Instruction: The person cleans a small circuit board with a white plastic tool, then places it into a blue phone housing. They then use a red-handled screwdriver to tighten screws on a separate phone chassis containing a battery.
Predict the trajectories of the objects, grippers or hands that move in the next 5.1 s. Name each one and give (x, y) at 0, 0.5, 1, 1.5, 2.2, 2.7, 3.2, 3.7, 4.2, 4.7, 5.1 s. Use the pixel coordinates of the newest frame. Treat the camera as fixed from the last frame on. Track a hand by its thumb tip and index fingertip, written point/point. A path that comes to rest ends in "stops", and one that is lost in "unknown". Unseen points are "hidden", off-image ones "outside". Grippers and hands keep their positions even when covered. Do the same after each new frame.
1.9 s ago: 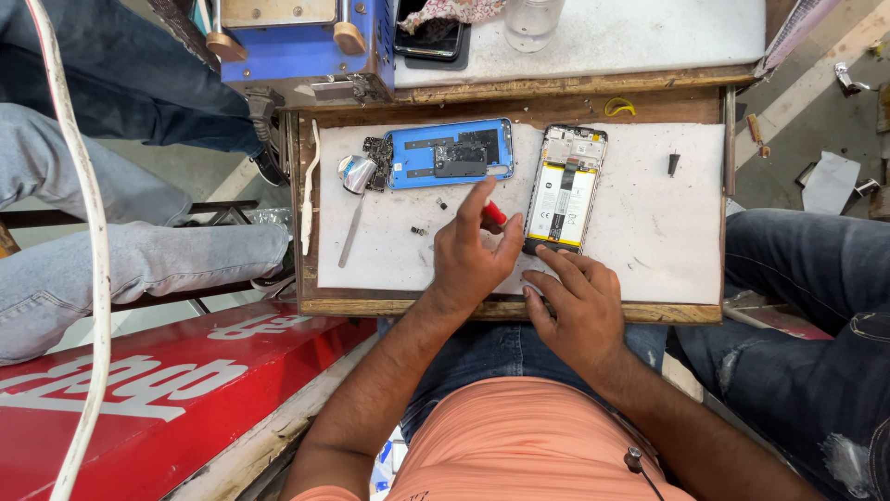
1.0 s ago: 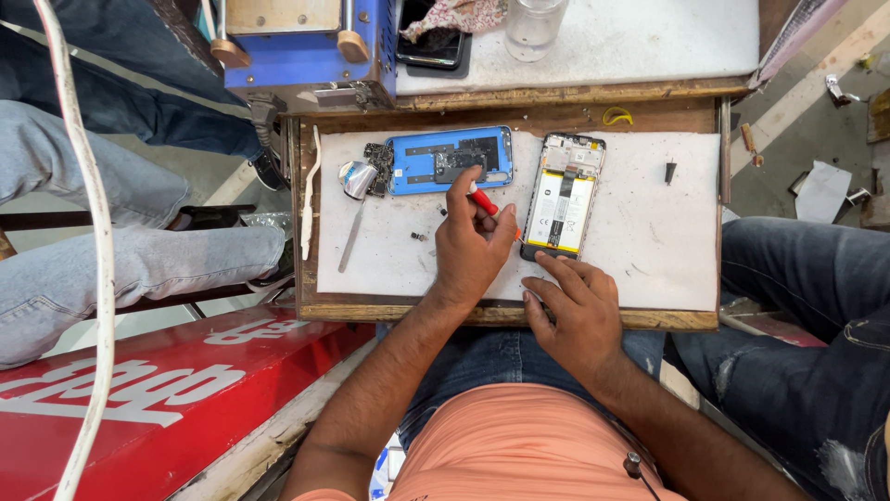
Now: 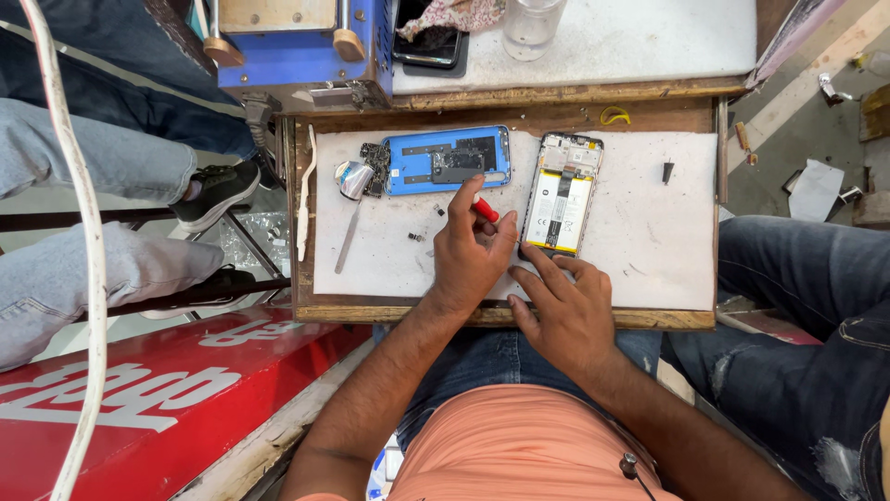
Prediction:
red-handled screwdriver: (492, 217) (495, 224) (499, 223) (516, 237) (507, 235) (500, 234) hidden hidden hidden hidden hidden
left hand: (512, 218)/(478, 178) (515, 224)/(480, 190) (519, 225)/(489, 191) (530, 237)/(516, 214) (533, 264)/(562, 244) (518, 239)/(495, 205) (526, 253)/(535, 224) (526, 251)/(547, 222) (530, 255)/(554, 222) (527, 255)/(557, 230) (527, 251)/(546, 225)
right hand: (516, 298)/(515, 270) (523, 295)/(520, 272) (526, 292)/(524, 277) (528, 292)/(525, 274) (530, 293)/(528, 273) (526, 292)/(522, 278) (528, 295)/(526, 277) (558, 290)/(553, 277) unknown

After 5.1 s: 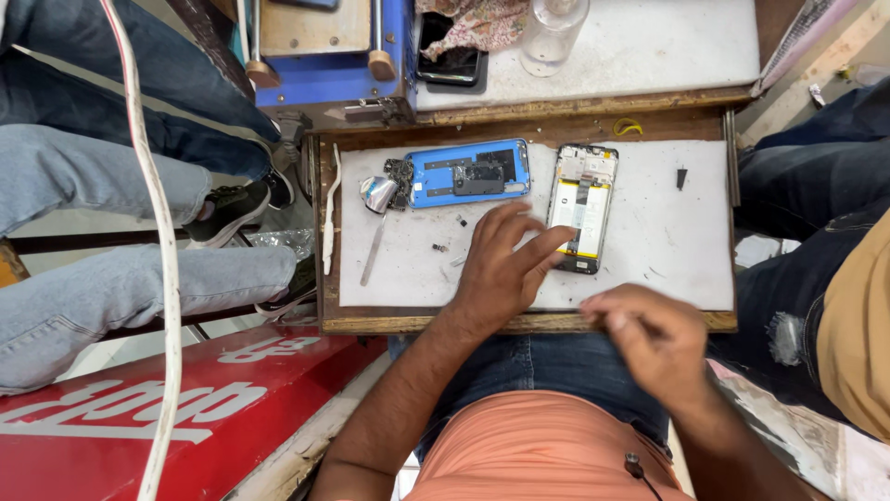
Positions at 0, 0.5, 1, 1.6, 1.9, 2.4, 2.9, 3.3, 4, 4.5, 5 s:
red-handled screwdriver: hidden hidden (391, 175) (392, 170) (412, 166) (470, 137) (463, 209) (467, 207) (473, 214) (510, 235) (535, 229)
left hand: (547, 258)/(567, 231) (547, 258)/(566, 225) (404, 179)/(357, 145) (404, 170)/(360, 135) (426, 164)/(376, 127) (483, 138)/(447, 86) (474, 210)/(472, 190) (472, 208)/(473, 197) (484, 222)/(445, 177) (524, 241)/(479, 194) (549, 235)/(508, 188)
right hand: (609, 312)/(594, 304) (604, 263)/(605, 245) (590, 270)/(594, 248) (587, 270)/(592, 249) (590, 266)/(593, 249) (597, 261)/(595, 248) (603, 259)/(600, 247) (604, 258)/(601, 245) (602, 256)/(600, 244) (595, 265)/(596, 246) (589, 267)/(594, 247)

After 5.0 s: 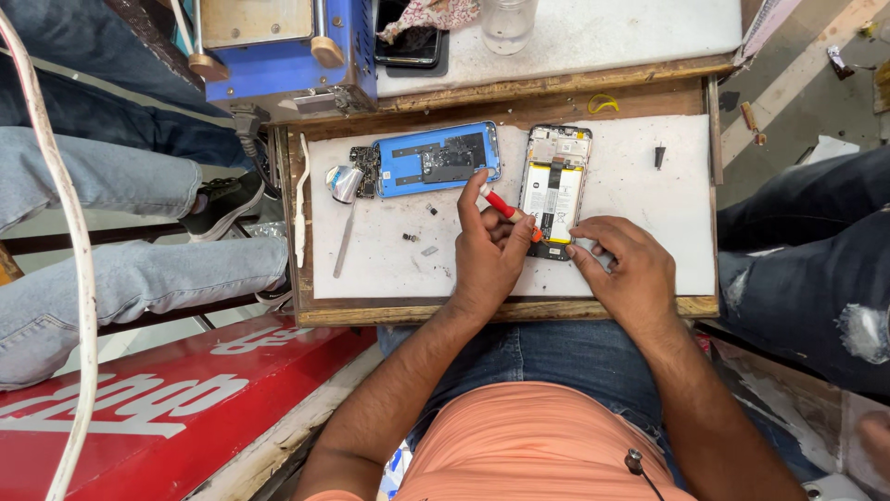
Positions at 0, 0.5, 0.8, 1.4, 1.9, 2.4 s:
red-handled screwdriver: (513, 214) (515, 218) (562, 253) (552, 244) (544, 236) (537, 227)
left hand: (528, 220)/(485, 173) (532, 228)/(491, 182) (553, 249)/(561, 224) (554, 254)/(582, 228) (554, 246)/(561, 209) (550, 240)/(551, 198)

